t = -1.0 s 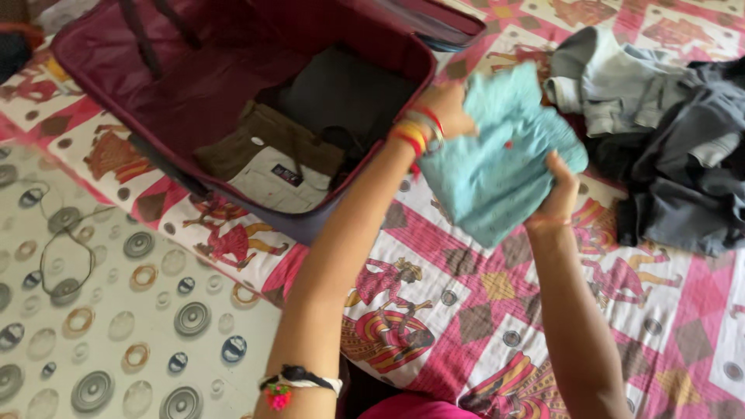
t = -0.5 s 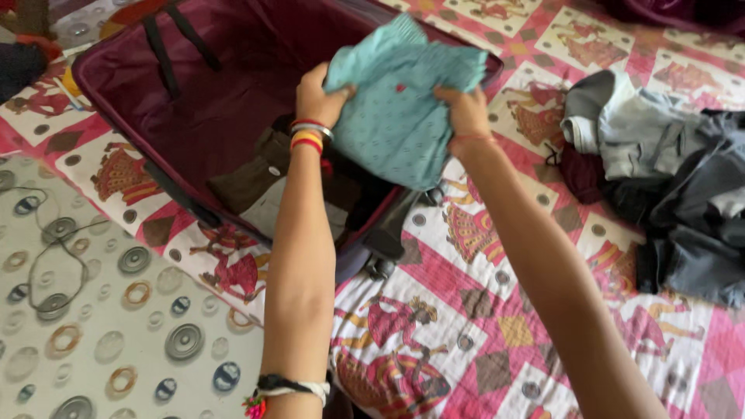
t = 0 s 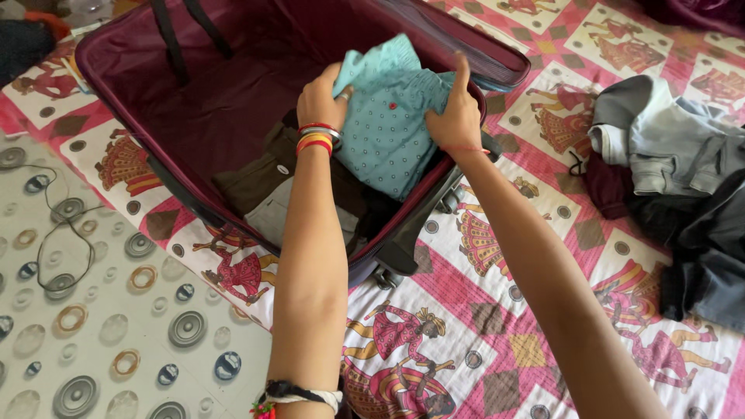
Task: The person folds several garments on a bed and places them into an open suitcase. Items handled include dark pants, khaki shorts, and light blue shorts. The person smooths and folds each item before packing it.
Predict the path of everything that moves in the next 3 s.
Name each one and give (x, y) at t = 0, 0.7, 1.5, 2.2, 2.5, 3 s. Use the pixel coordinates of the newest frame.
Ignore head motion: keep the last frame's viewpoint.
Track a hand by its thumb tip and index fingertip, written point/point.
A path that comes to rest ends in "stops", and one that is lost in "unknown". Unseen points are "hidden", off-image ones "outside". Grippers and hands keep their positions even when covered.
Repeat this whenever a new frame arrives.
dark grey garment: (712, 256) (712, 256) (712, 256) (712, 256) outside outside
left hand: (351, 86)/(347, 60) (389, 136)/(373, 103) (585, 236)/(593, 202) (608, 279)/(608, 246) (610, 266)/(601, 239) (616, 260)/(599, 237)
right hand: (434, 109)/(465, 50) (383, 172)/(403, 118) (521, 233)/(538, 201) (665, 252)/(705, 231) (682, 260)/(699, 240) (655, 256)/(655, 254)

